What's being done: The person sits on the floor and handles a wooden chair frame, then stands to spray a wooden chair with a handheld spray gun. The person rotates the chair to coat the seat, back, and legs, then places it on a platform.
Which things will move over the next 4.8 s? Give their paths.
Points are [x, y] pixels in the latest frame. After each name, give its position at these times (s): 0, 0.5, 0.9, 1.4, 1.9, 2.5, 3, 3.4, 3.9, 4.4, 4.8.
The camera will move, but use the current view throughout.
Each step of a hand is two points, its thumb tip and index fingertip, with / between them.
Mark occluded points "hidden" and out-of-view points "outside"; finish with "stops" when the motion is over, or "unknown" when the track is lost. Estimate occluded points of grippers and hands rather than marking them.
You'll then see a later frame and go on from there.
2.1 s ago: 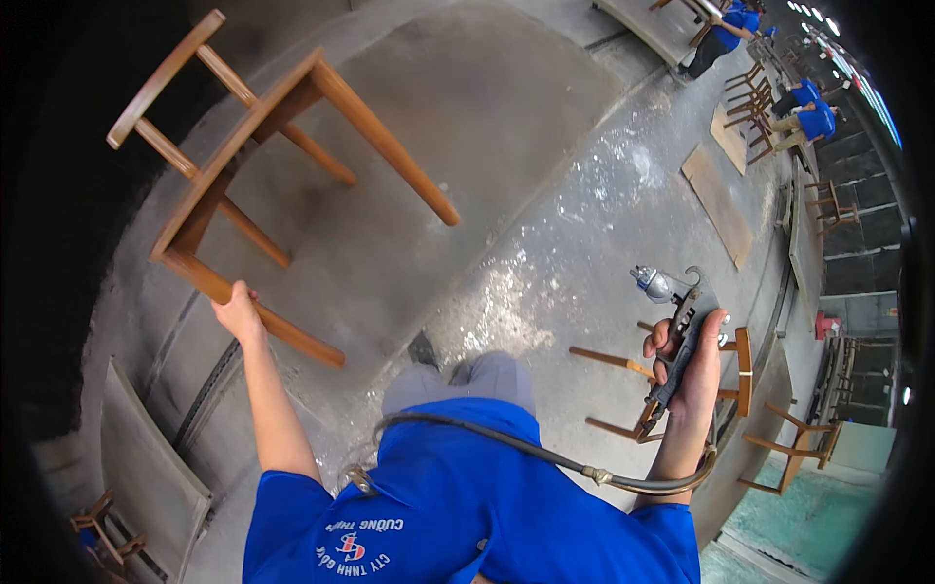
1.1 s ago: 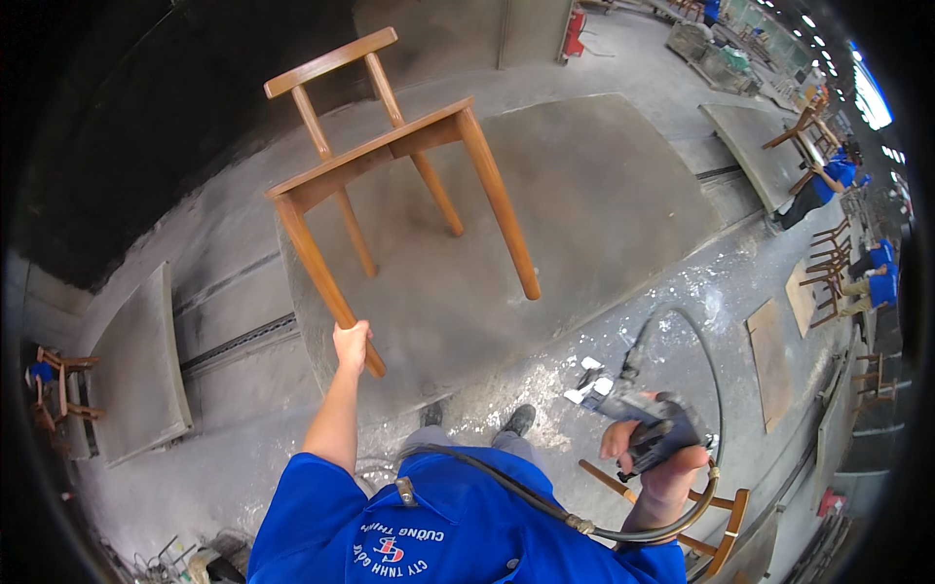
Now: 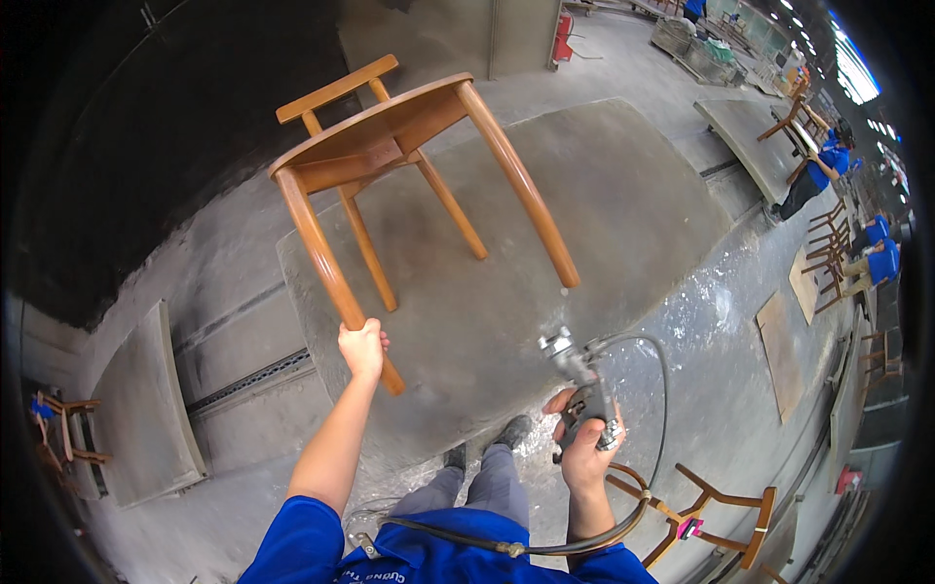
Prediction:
wooden chair: [373, 139] [375, 137] [383, 139] [405, 144] [425, 146] [464, 172] [508, 201] [512, 218] [566, 212] [572, 175] [572, 175]
metal spray gun: [581, 387] [536, 349] [494, 366] [526, 325] [561, 355] [586, 378] [687, 314] [665, 255] [709, 344] [715, 354] [720, 402]
spray gun hose: [511, 549] [494, 518] [480, 511] [473, 491] [497, 482] [533, 513] [674, 429] [691, 360] [707, 427] [719, 429] [685, 489]
left hand: [372, 321]/[367, 322] [375, 323]/[369, 324] [382, 330]/[377, 331] [397, 338]/[387, 337] [408, 345]/[398, 344] [438, 369]/[423, 366] [441, 403]/[430, 403] [449, 413]/[437, 415] [513, 362]/[494, 369] [473, 423]/[474, 427] [458, 413]/[459, 418]
right hand: [595, 426]/[578, 371] [548, 363]/[522, 371] [490, 369]/[482, 378] [516, 334]/[518, 324] [552, 358]/[555, 349] [583, 386]/[578, 380] [700, 308]/[677, 320] [670, 247]/[656, 268] [716, 333]/[702, 350] [731, 342]/[710, 363] [736, 400]/[707, 409]

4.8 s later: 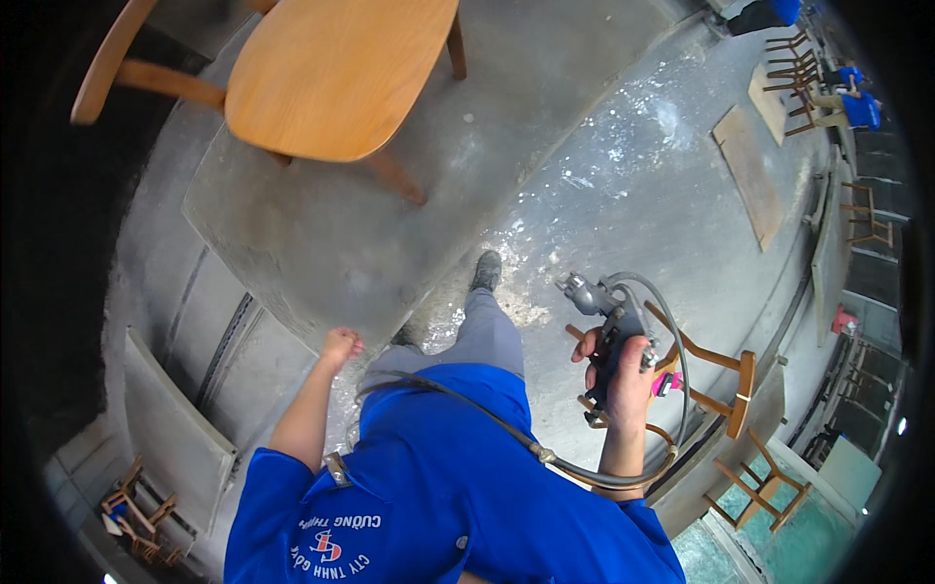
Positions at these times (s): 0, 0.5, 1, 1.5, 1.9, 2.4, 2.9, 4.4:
metal spray gun: [611, 324] [462, 455] [408, 486] [300, 435] [212, 474] [156, 498] [98, 423] [146, 195]
spray gun hose: [545, 456] outside outside outside outside outside outside [428, 564]
left hand: [355, 333]/[360, 336] [318, 364]/[322, 365] [317, 351]/[321, 349] [313, 363]/[318, 359] [313, 367]/[316, 364] [314, 363]/[318, 358] [307, 368]/[315, 365] [333, 353]/[338, 341]
right hand: [633, 327]/[595, 329] [451, 473]/[472, 446] [399, 513]/[419, 464] [300, 454]/[299, 417] [231, 483]/[200, 467] [188, 506]/[134, 491] [120, 450]/[83, 378] [130, 242]/[160, 147]

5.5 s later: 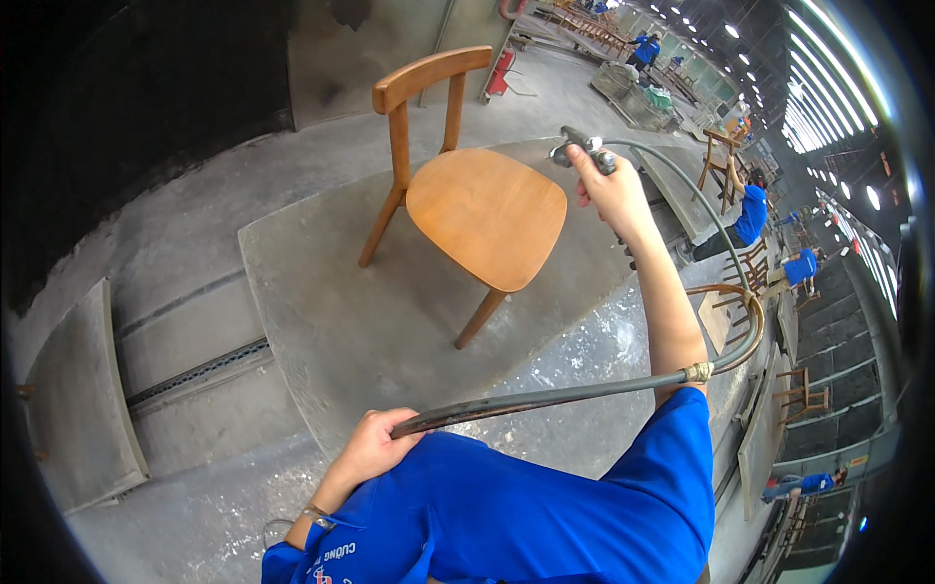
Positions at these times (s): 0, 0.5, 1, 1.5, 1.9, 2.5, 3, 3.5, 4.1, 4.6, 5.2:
metal spray gun: [581, 152] [650, 242] [687, 297] [672, 368] [683, 393] [676, 355] [485, 378] [442, 324] outside outside [342, 206]
spray gun hose: [695, 374] [713, 434] [714, 480] [671, 510] [655, 522] [680, 502] [615, 488] [550, 535] hidden [886, 255] [528, 420]
left hand: [424, 430]/[429, 427] [444, 442]/[450, 432] [451, 443]/[462, 435] [440, 437]/[450, 430] [464, 435]/[479, 429] [461, 439]/[481, 430] [403, 443]/[410, 432] [341, 454]/[353, 437] [354, 458]/[384, 445] [338, 441]/[365, 418] [290, 474]/[302, 446]
right hand: [568, 149]/[577, 175] [646, 244]/[648, 275] [680, 303]/[675, 323] [676, 371]/[657, 388] [687, 392]/[664, 399] [669, 360]/[666, 348] [475, 396]/[482, 359] [438, 362]/[446, 292] outside outside [330, 228]/[363, 227]

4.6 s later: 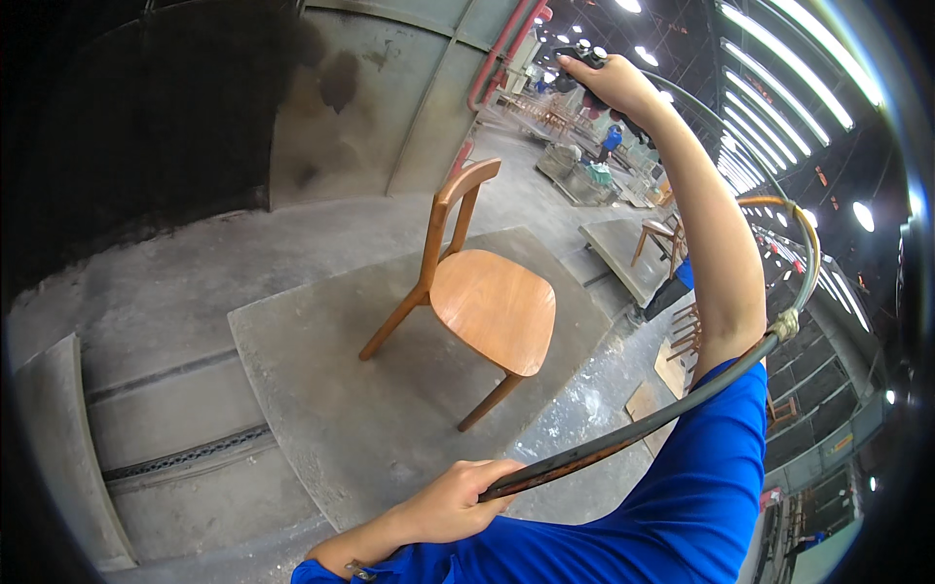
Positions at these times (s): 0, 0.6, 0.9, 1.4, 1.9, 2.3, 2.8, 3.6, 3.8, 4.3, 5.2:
metal spray gun: [581, 70] [450, 316] [467, 417] [573, 521] [594, 557] [611, 540] [615, 543] [630, 550] [622, 548] [624, 550] [594, 557]
spray gun hose: [783, 327] [664, 423] [612, 490] [596, 571] outside outside [629, 582] outside outside outside outside
left hand: [511, 499]/[531, 475] [432, 552]/[444, 523] [396, 531]/[408, 522] [480, 486]/[481, 489] [502, 502]/[507, 505] [476, 492]/[484, 495] [502, 481]/[509, 485] [485, 566]/[476, 566] stops
right hand: [558, 63]/[583, 91] [444, 335]/[463, 333] [469, 425]/[464, 433] [581, 528]/[556, 538] [602, 557]/[584, 576] [616, 547]/[601, 559] [622, 547]/[605, 564] [629, 560]/[624, 554] [621, 558]/[618, 553] [620, 560]/[619, 554] [592, 564]/[590, 563]

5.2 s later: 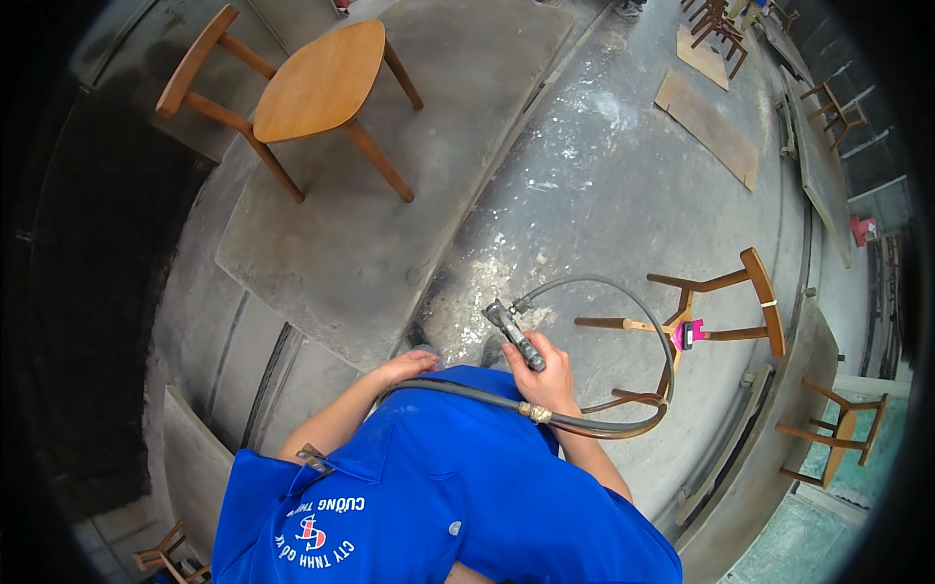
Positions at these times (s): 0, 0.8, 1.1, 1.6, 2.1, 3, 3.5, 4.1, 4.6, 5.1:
metal spray gun: [514, 334] [507, 338] [476, 328] [378, 462] [392, 518] [389, 527] [391, 531] [403, 535] [443, 538] [546, 532]
spray gun hose: [538, 413] [568, 394] [602, 306] [471, 309] [436, 354] [430, 284] [416, 290] [468, 370] [506, 381] [588, 403]
left hand: [435, 360]/[440, 361] [432, 339]/[437, 341] [398, 342]/[408, 337] [360, 414]/[373, 402] [419, 471]/[430, 463] [434, 466]/[440, 459] [428, 470]/[433, 459] [431, 496]/[441, 487] [442, 505]/[448, 496] [522, 502]/[519, 490]
right hand: [504, 349]/[518, 344] [501, 366]/[512, 340] [489, 342]/[493, 345] [380, 467]/[406, 464] [380, 525]/[391, 517] [383, 535]/[387, 525] [386, 540]/[387, 529] [410, 555]/[418, 530] [440, 557]/[463, 533] [533, 551]/[532, 530]

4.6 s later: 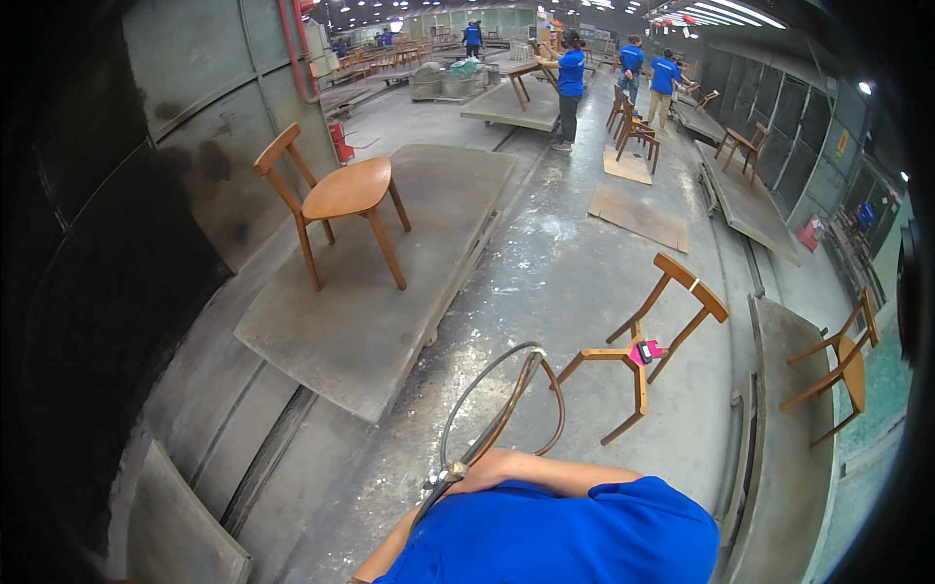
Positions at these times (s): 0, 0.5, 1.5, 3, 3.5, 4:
metal spray gun: [446, 476] [555, 472] [533, 449] outside hidden hidden
spray gun hose: [497, 423] [578, 435] [599, 460] [464, 583] [431, 561] [431, 561]
left hand: [445, 513]/[450, 514] [530, 500]/[525, 499] [527, 465]/[544, 452] outside outside [390, 504]/[394, 506]
right hand: [443, 491]/[467, 483] [546, 488]/[541, 483] [540, 462]/[538, 454] [508, 575]/[508, 562] [602, 525]/[614, 528] [554, 452]/[563, 456]

